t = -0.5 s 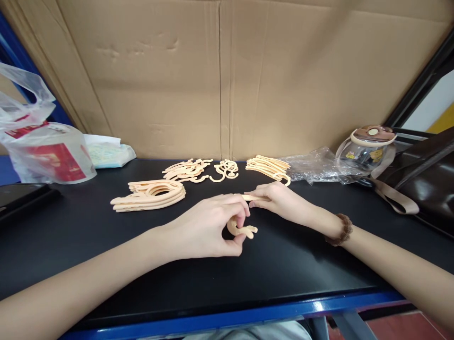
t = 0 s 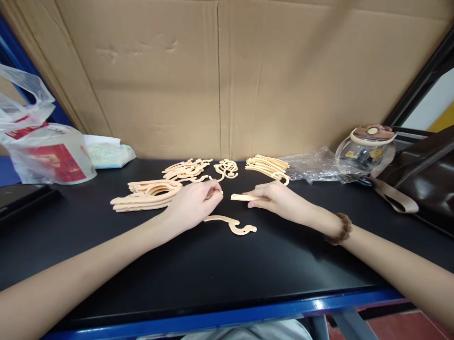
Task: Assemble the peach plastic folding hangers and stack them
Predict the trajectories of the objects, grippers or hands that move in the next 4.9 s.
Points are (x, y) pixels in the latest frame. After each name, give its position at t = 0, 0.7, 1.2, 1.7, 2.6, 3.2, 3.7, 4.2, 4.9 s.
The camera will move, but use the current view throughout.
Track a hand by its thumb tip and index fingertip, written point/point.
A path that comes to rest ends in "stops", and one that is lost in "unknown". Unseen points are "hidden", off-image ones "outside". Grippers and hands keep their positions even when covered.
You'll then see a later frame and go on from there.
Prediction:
peach folding hanger body with hook: (255, 197) (252, 201) (251, 202) (249, 206) (250, 207) (251, 193) (249, 196) (247, 201) (240, 211)
peach notched hanger end piece: (212, 180) (223, 202) (226, 205) hidden hidden hidden (228, 190) hidden hidden
left hand: (218, 194)/(216, 201) (238, 207)/(217, 216) (239, 208)/(219, 219) (237, 214)/(218, 224) (234, 212)/(217, 213) (218, 191)/(216, 198) (219, 194)/(229, 168) (230, 208)/(235, 205) (217, 191)/(225, 194)
right hand: (248, 204)/(241, 202) (245, 210)/(242, 212) (247, 211)/(242, 214) (246, 215)/(244, 220) (245, 215)/(242, 220) (260, 194)/(256, 193) (252, 201)/(246, 195) (251, 206)/(247, 196) (245, 218)/(236, 207)

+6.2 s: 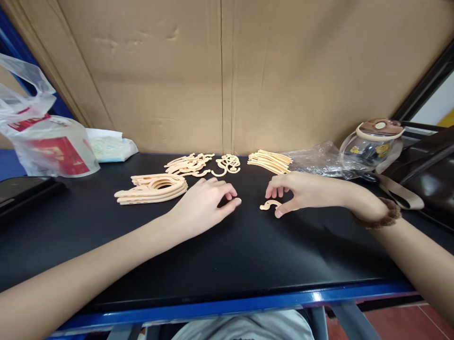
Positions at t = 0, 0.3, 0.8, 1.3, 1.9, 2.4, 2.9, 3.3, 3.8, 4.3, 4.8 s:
peach folding hanger body with hook: (204, 213) (200, 202) (200, 201) (200, 200) (199, 195) (200, 196) stops
peach notched hanger end piece: hidden (211, 194) (211, 190) (212, 184) (202, 175) (203, 178) (204, 174) stops
peach notched hanger end piece: (273, 203) (273, 203) (259, 200) (258, 204) (262, 211) (264, 206) (261, 207) (260, 206) (262, 207) (260, 209) (258, 209)
left hand: (238, 200)/(235, 201) (249, 224)/(253, 221) (242, 219)/(239, 219) (250, 212)/(236, 212) (249, 201)/(233, 205) (251, 217)/(233, 212) (250, 216)/(238, 214) (252, 213)/(247, 208) (252, 213)/(246, 209) (248, 216)/(241, 215) (247, 218)/(238, 213)
right hand: (273, 217)/(268, 201) (277, 208)/(274, 206) (257, 196)/(254, 200) (255, 205)/(256, 210) (254, 223)/(252, 221) (261, 219)/(254, 212) (257, 222)/(252, 214) (255, 221)/(252, 212) (259, 220)/(255, 213) (256, 223)/(251, 217) (254, 224)/(251, 218)

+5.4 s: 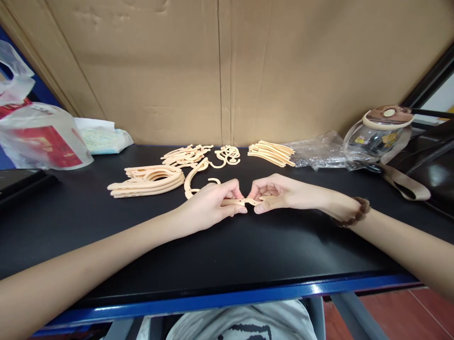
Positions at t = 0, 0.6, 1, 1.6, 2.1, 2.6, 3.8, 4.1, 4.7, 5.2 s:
peach folding hanger body with hook: (199, 189) (199, 188) (199, 188) (198, 189) (198, 189) (199, 189) (237, 191) (232, 191) (243, 205) (239, 186)
peach notched hanger end piece: (201, 165) (201, 165) (201, 164) (202, 165) (202, 165) (202, 166) (209, 169) hidden hidden hidden
peach notched hanger end piece: (258, 201) (258, 200) (258, 201) (260, 202) (259, 202) (259, 203) (284, 184) (280, 178) (269, 174) (257, 185)
left hand: (247, 209)/(237, 205) (249, 206)/(239, 203) (247, 206)/(238, 204) (248, 206)/(240, 203) (247, 204)/(238, 203) (248, 207)/(238, 206) (237, 204)/(256, 197) (201, 184)/(230, 176) (218, 188)/(225, 192) (229, 203)/(220, 198)
right hand: (255, 213)/(250, 208) (255, 211)/(252, 208) (254, 215)/(252, 209) (250, 218)/(252, 209) (248, 217)/(253, 208) (250, 218)/(252, 210) (292, 176)/(286, 185) (287, 174)/(281, 180) (271, 182)/(267, 179) (261, 194)/(252, 183)

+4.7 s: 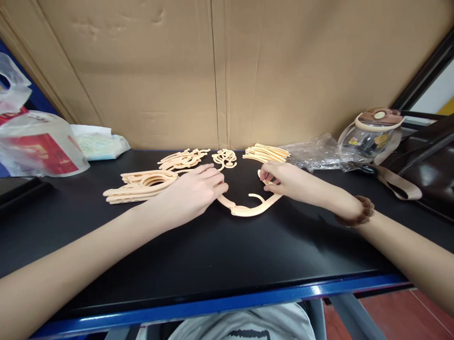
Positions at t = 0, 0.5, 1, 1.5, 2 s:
peach folding hanger body with hook: (240, 209) (235, 190) (243, 204) (242, 202) (238, 206)
peach notched hanger end piece: (265, 177) (253, 189) (249, 182) hidden hidden
left hand: (214, 192)/(221, 195) (225, 206)/(216, 202) (217, 208)/(229, 214) (224, 201)/(243, 188) (241, 226)/(242, 180)
right hand: (267, 185)/(263, 182) (256, 197)/(248, 186) (263, 191)/(257, 200) (248, 190)/(248, 193) (243, 228)/(236, 200)

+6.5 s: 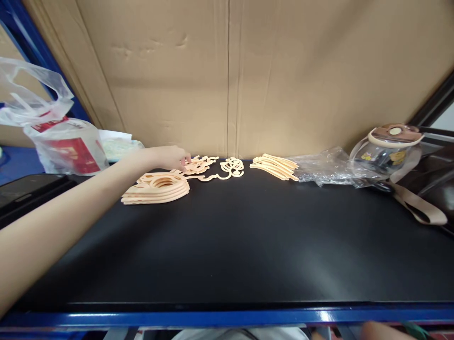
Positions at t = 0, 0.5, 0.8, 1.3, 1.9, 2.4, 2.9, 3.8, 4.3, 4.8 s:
peach hanger hook: (224, 175) (224, 175) (224, 176) (222, 173) (239, 203) (243, 205) (248, 210) stops
pair of peach notched hanger end pieces: (190, 165) (190, 164) (191, 164) (192, 163) (193, 165) (223, 171) (251, 202) (250, 213) (250, 219) (248, 232)
peach slotted hanger arm: hidden hidden hidden hidden hidden hidden hidden (268, 168) (267, 170) (259, 180)
peach slotted hanger arm: hidden hidden hidden hidden hidden hidden hidden (269, 165) (268, 167) (261, 176)
left hand: (186, 170)/(190, 166) (183, 169)/(183, 170) (184, 171)/(183, 171) (192, 166)/(187, 168) (191, 168)/(190, 168) (213, 163)/(213, 167) (238, 198)/(240, 201) (233, 208)/(246, 208) (230, 209)/(249, 211) (230, 202)/(252, 200)

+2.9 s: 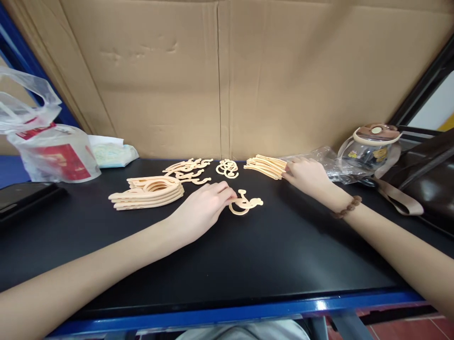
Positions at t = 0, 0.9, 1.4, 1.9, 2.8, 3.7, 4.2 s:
pair of peach notched hanger end pieces: (245, 203) (245, 213) (244, 219) (243, 232) stops
peach slotted hanger arm: hidden (261, 169) (260, 170) (252, 180) (240, 194) (241, 197) (242, 197)
peach slotted hanger arm: hidden (261, 166) (260, 168) (254, 177) (241, 189) (242, 189) (249, 185)
left hand: (232, 200)/(234, 202) (228, 209)/(240, 209) (224, 210)/(243, 211) (224, 204)/(245, 200) (222, 193)/(225, 188) (221, 187)/(222, 186) (224, 196)/(226, 187)
right hand: (285, 171)/(289, 174) (273, 174)/(279, 179) (275, 176)/(281, 182) (269, 187)/(275, 189) (258, 193)/(260, 196) (260, 192)/(262, 194) (267, 189)/(273, 191)

